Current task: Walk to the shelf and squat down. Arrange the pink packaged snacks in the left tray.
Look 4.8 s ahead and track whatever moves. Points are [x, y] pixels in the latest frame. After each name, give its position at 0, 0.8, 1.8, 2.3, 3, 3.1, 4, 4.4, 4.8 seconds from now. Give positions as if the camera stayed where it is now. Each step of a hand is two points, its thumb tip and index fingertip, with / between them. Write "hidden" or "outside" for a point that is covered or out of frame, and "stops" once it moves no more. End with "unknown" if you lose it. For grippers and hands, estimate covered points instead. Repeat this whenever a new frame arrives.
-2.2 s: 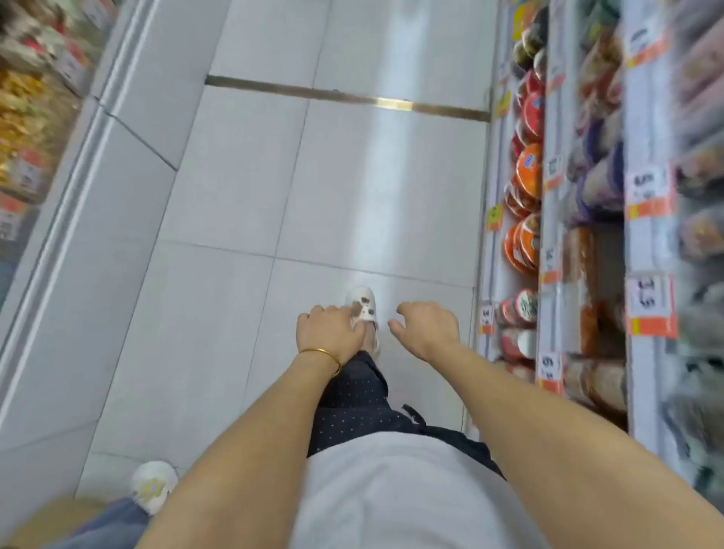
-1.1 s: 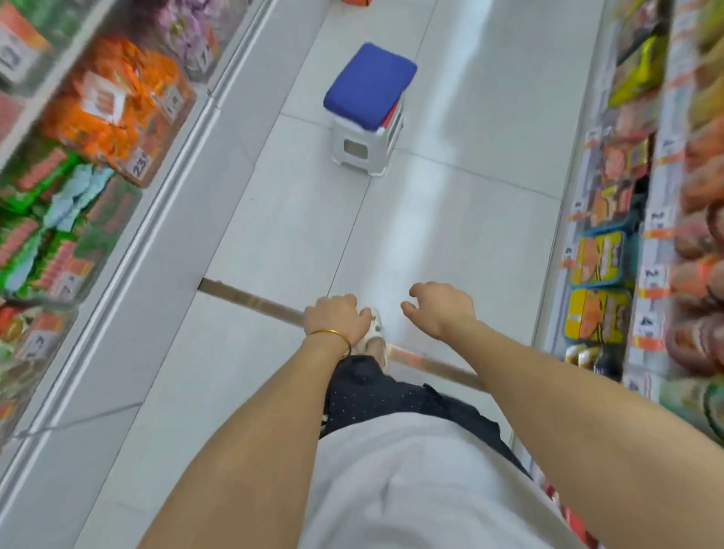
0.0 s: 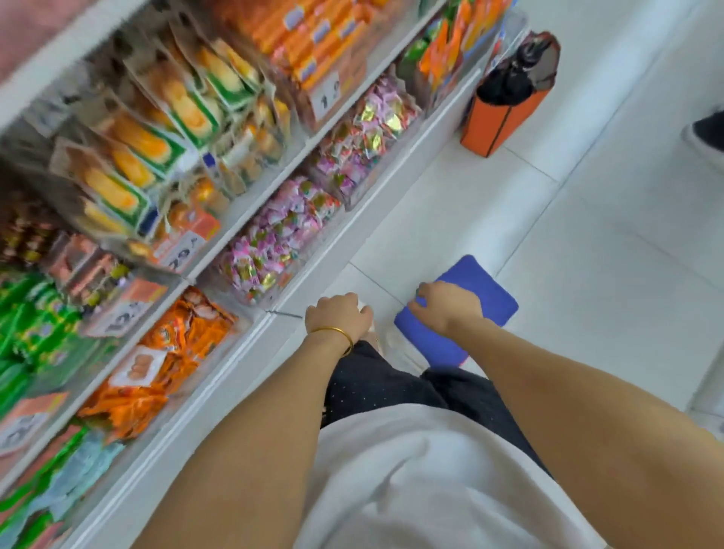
left hand: [363, 304]/[353, 302] [333, 183]/[326, 190] [327, 219]/[323, 215] [320, 231]/[316, 234] [320, 232]/[320, 237] [327, 237]/[326, 240] [351, 195]/[357, 199] [352, 191]/[355, 194] [346, 185]/[353, 183]
right hand: [415, 296]/[424, 299] [353, 148]/[356, 148] [349, 178]/[357, 180] [325, 225]/[329, 217] [320, 228]/[321, 222] [327, 232]/[328, 227] [362, 147]/[372, 157] [364, 146]/[373, 159] [368, 135]/[376, 150]

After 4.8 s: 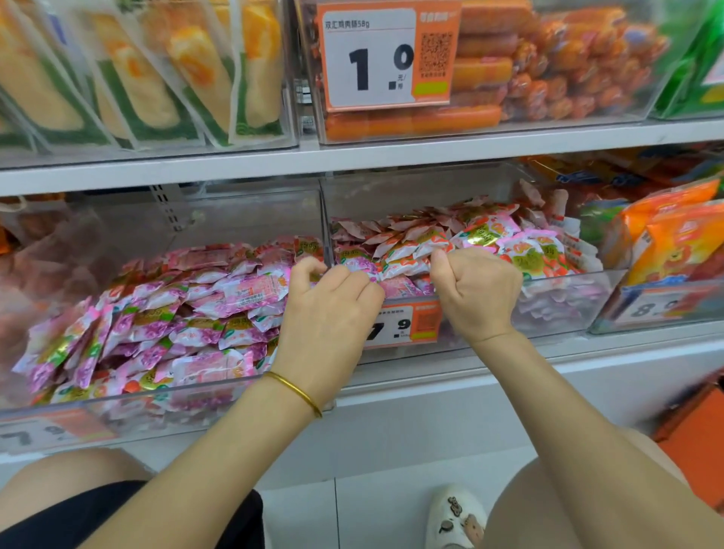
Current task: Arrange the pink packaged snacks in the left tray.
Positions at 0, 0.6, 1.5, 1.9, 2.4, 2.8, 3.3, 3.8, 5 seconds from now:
clear tray of mostly pink-red snack packets: [464, 251] [470, 285] [469, 292] stops
pink and red peach jelly packets: hidden hidden hidden hidden hidden hidden hidden [403, 277] [206, 264]
left hand: [350, 302]/[361, 305] [341, 359]/[327, 346] [338, 262]/[346, 246] [337, 258]/[348, 257] [339, 259]/[348, 262] [336, 258]/[348, 265] [336, 259]/[348, 265] [335, 259]/[348, 267] [165, 263]/[161, 246]
right hand: [445, 242]/[449, 286] [425, 297]/[445, 332] [352, 349]/[345, 281] [388, 249]/[377, 232] [359, 243]/[357, 223] [389, 250]/[388, 245] [402, 264]/[402, 259] [386, 280]/[385, 258] [168, 250]/[193, 235]

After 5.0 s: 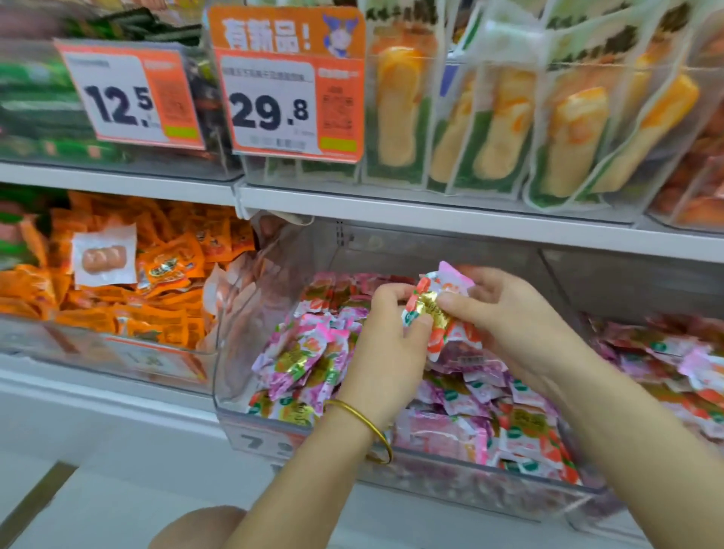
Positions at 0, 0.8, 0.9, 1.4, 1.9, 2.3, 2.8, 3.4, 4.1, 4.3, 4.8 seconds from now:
pink and red peach jelly packets: [443, 311] [362, 282] [352, 279] [366, 291] stops
pink and purple grape jelly packet: hidden hidden hidden hidden hidden hidden hidden hidden [416, 330] [409, 329] [442, 267]
pink and purple grape jelly packet: hidden hidden hidden hidden hidden hidden hidden hidden hidden [389, 336] [391, 319]
left hand: [426, 307]/[423, 288] [335, 312]/[329, 332] [335, 309]/[330, 329] [352, 301]/[353, 299] [384, 305]/[382, 323] [387, 316]/[369, 340] [405, 332]/[400, 315] [430, 337]/[427, 333] [415, 336]/[389, 337] [410, 346]/[388, 351] [413, 312]/[399, 304]
right hand: [431, 294]/[434, 277] [350, 263]/[364, 249] [341, 260]/[357, 247] [382, 283]/[374, 282] [431, 295]/[410, 296] [438, 311]/[414, 302] [421, 343]/[411, 340] [474, 338]/[476, 340] [413, 345]/[413, 313] [417, 337]/[423, 331] [445, 281]/[449, 262]

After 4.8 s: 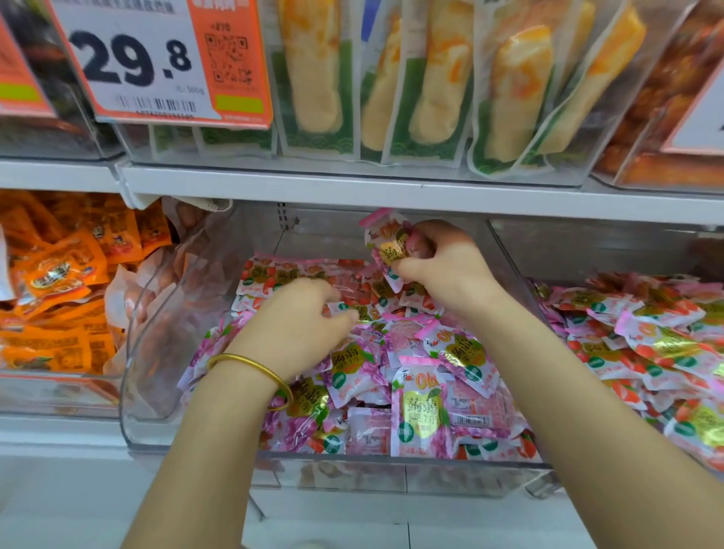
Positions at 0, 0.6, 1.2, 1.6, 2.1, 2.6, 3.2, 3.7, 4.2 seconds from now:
pink and purple grape jelly packet: [389, 247] [438, 297] [561, 316] [650, 282] [558, 269] [532, 295] [558, 295] [558, 295] hidden
pink and purple grape jelly packet: [338, 309] [387, 285] [528, 293] [622, 275] [548, 270] [517, 291] [542, 290] [542, 290] hidden
pink and red peach jelly packet: hidden hidden hidden [590, 365] [590, 365] [590, 365] [578, 366] [593, 361] [546, 269]
left hand: [361, 299]/[346, 291] [384, 274]/[395, 279] [563, 313]/[554, 292] [588, 272]/[590, 247] [549, 282]/[541, 252] [549, 280]/[542, 249] [542, 281]/[533, 255] [547, 291]/[545, 265] [557, 243]/[574, 268]
right hand: [394, 262]/[396, 241] [430, 253]/[422, 270] [573, 292]/[571, 295] [641, 272]/[641, 288] [563, 249]/[570, 252] [539, 271]/[545, 258] [576, 394]/[560, 351] [622, 344]/[601, 329] [590, 276]/[568, 247]

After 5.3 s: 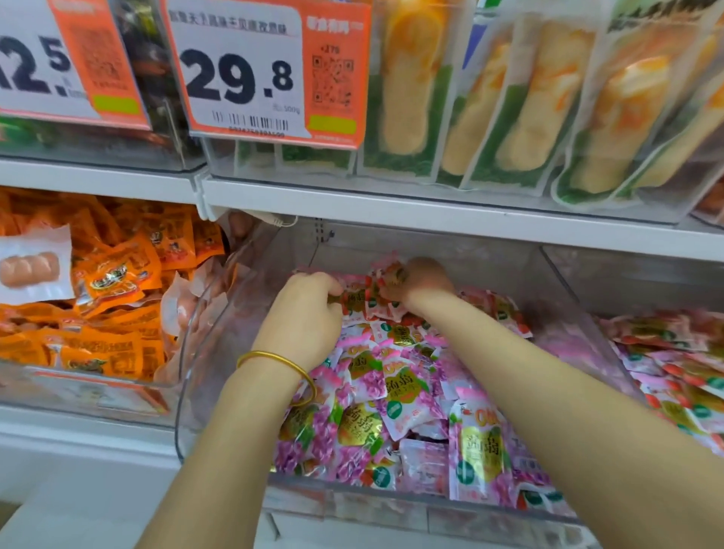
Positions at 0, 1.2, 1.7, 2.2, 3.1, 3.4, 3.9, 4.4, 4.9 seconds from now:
pink and red peach jelly packet: [385, 289] [388, 307] hidden hidden hidden hidden hidden hidden hidden
pink and red peach jelly packet: hidden hidden hidden [676, 414] outside outside [682, 317] [654, 314] [444, 306]
pink and red peach jelly packet: hidden hidden hidden hidden outside outside outside outside [470, 311]
left hand: [330, 295]/[339, 277] [362, 296]/[365, 279] [592, 348]/[603, 332] [663, 350]/[689, 344] [673, 357]/[697, 349] outside outside/[684, 289] [688, 340]/[666, 311] [410, 291]/[414, 273]
right hand: [380, 284]/[396, 288] [420, 313]/[380, 296] outside/[690, 360] [684, 455]/[642, 375] outside outside outside outside/[705, 302] [438, 285]/[452, 285]

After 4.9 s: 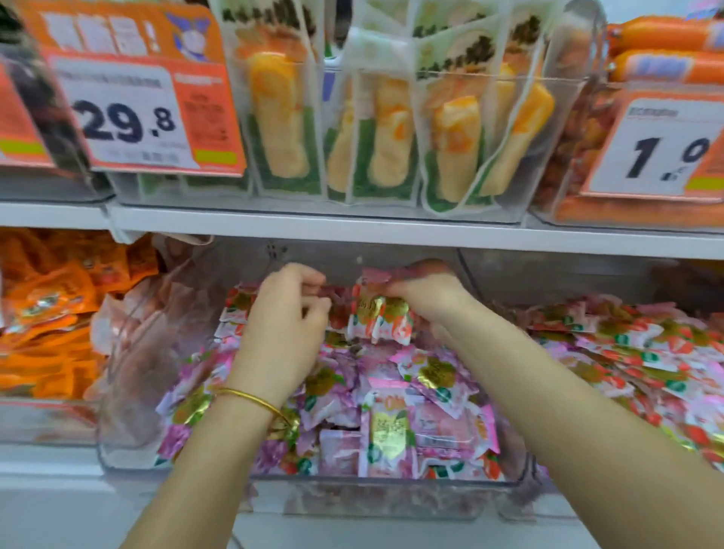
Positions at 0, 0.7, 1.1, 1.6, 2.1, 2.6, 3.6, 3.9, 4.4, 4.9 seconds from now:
pink and red peach jelly packet: [369, 308] [341, 308] [341, 313] [342, 311] hidden hidden hidden hidden hidden hidden
pink and red peach jelly packet: [391, 310] [359, 307] [358, 314] [366, 312] hidden hidden hidden hidden hidden hidden
pink and red peach jelly packet: hidden hidden hidden hidden hidden [618, 382] [604, 332] [601, 300] [494, 299] [385, 294]
pink and red peach jelly packet: hidden hidden hidden hidden hidden hidden hidden hidden [535, 347] [415, 317]
left hand: [325, 295]/[326, 279] [312, 289]/[314, 269] [311, 290]/[313, 271] [306, 292]/[309, 274] [438, 311]/[458, 289] [580, 353]/[602, 344] [563, 336]/[591, 324] [561, 305]/[546, 285] [532, 328]/[517, 301] [375, 307]/[349, 283]
right hand: [360, 289]/[376, 288] [347, 321]/[348, 292] [342, 331]/[334, 291] [375, 334]/[338, 284] [583, 333]/[552, 316] [622, 409]/[585, 354] [613, 337]/[600, 319] [613, 318]/[608, 290] [522, 329]/[537, 286] [392, 293]/[398, 296]

